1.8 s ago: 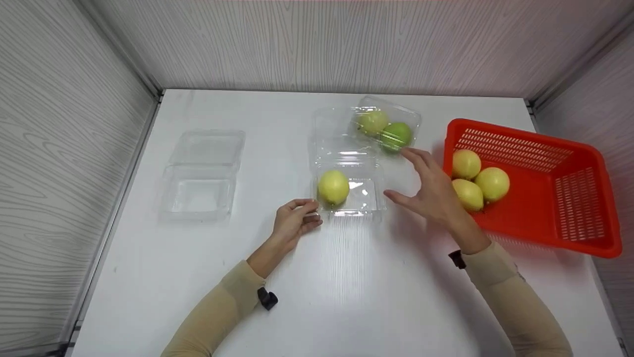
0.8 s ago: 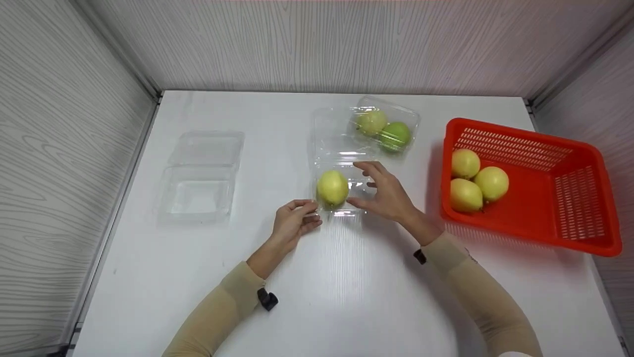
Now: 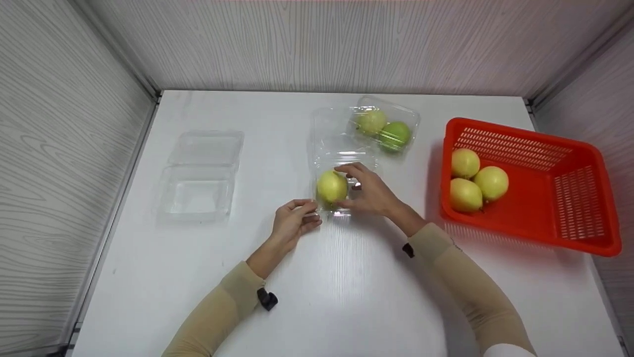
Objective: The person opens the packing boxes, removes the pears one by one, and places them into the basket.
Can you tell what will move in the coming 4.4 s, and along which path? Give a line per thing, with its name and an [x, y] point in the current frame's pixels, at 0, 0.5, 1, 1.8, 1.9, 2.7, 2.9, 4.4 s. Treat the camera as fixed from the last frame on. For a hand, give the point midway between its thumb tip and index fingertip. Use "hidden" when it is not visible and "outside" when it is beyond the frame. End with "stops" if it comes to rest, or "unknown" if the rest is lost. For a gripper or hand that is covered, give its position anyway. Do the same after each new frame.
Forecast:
yellow pear: [332, 186] [331, 188] [332, 188] [334, 186] [335, 185] [353, 180] [360, 179] [451, 161]
right hand: [330, 182] [322, 183] [322, 185] [326, 184] [327, 183] [343, 178] [351, 177] [442, 158]

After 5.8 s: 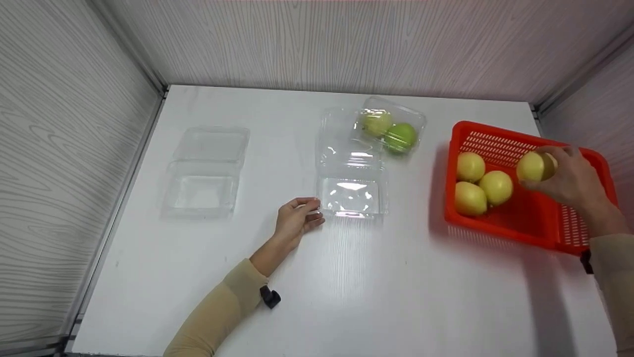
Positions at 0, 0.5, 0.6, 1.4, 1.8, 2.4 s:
yellow pear: [535, 169] [530, 177] [528, 178] [524, 183] [526, 182] [531, 185]
right hand: [525, 160] [521, 174] [519, 175] [512, 178] [512, 178] [511, 150]

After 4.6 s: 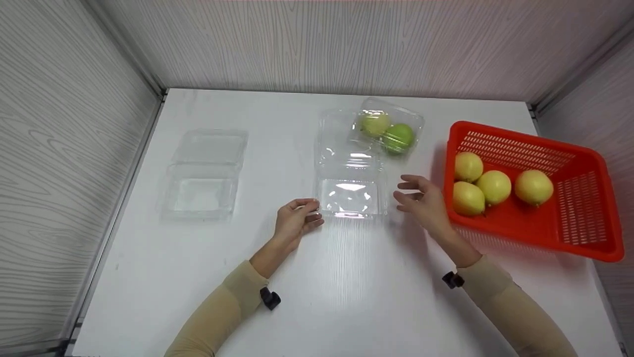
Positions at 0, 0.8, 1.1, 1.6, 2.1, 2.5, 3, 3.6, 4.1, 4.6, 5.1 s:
open clear plastic clamshell box: [350, 170] [350, 169] [350, 169] [348, 169] [340, 168] [331, 166] [320, 165] [305, 166] [295, 162] [288, 159] [283, 157]
left hand: [313, 198] [313, 198] [312, 197] [310, 197] [303, 197] [294, 195] [281, 193] [266, 188] [256, 184] [250, 181] [247, 181]
right hand: [393, 180] [384, 188] [382, 187] [380, 187] [371, 187] [363, 185] [349, 182] [334, 178] [323, 174] [316, 170] [311, 168]

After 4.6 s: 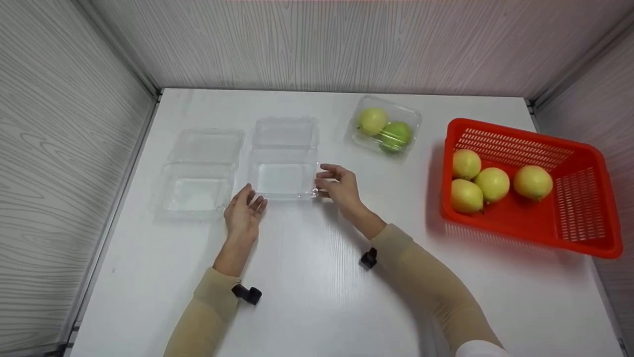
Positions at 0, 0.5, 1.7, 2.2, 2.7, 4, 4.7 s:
left hand: [247, 181] [243, 182] [295, 185] [323, 167] [341, 136] [345, 121] [345, 129]
right hand: [313, 169] [308, 167] [359, 159] [389, 150] [405, 142] stops

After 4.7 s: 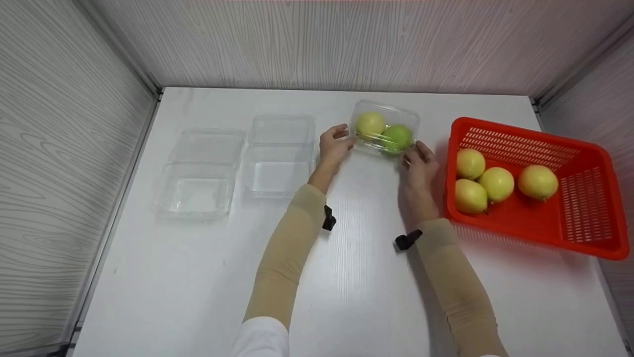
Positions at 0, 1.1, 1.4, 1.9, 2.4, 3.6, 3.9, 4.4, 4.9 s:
clear plastic box with two pears: [384, 129] [375, 142] [374, 146] [375, 156] [376, 167] [368, 189] [365, 192] stops
left hand: [348, 128] [340, 147] [340, 151] [341, 164] [342, 177] [333, 202] [330, 206] [327, 208] [321, 207]
right hand: [407, 141] [401, 151] [403, 155] [406, 163] [407, 174] [402, 195] [399, 199] stops

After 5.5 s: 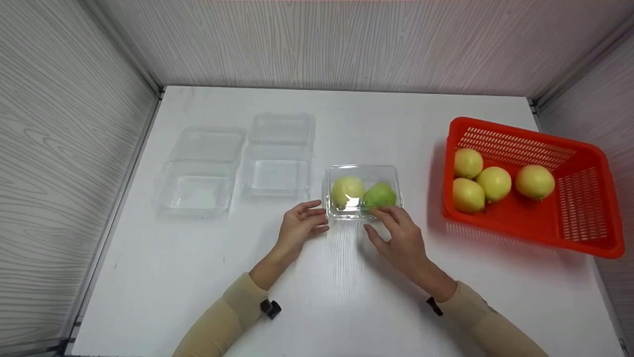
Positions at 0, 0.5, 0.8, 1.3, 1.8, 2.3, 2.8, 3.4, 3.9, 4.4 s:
right hand: [363, 214] [344, 217] [339, 217] [333, 214] [333, 213] stops

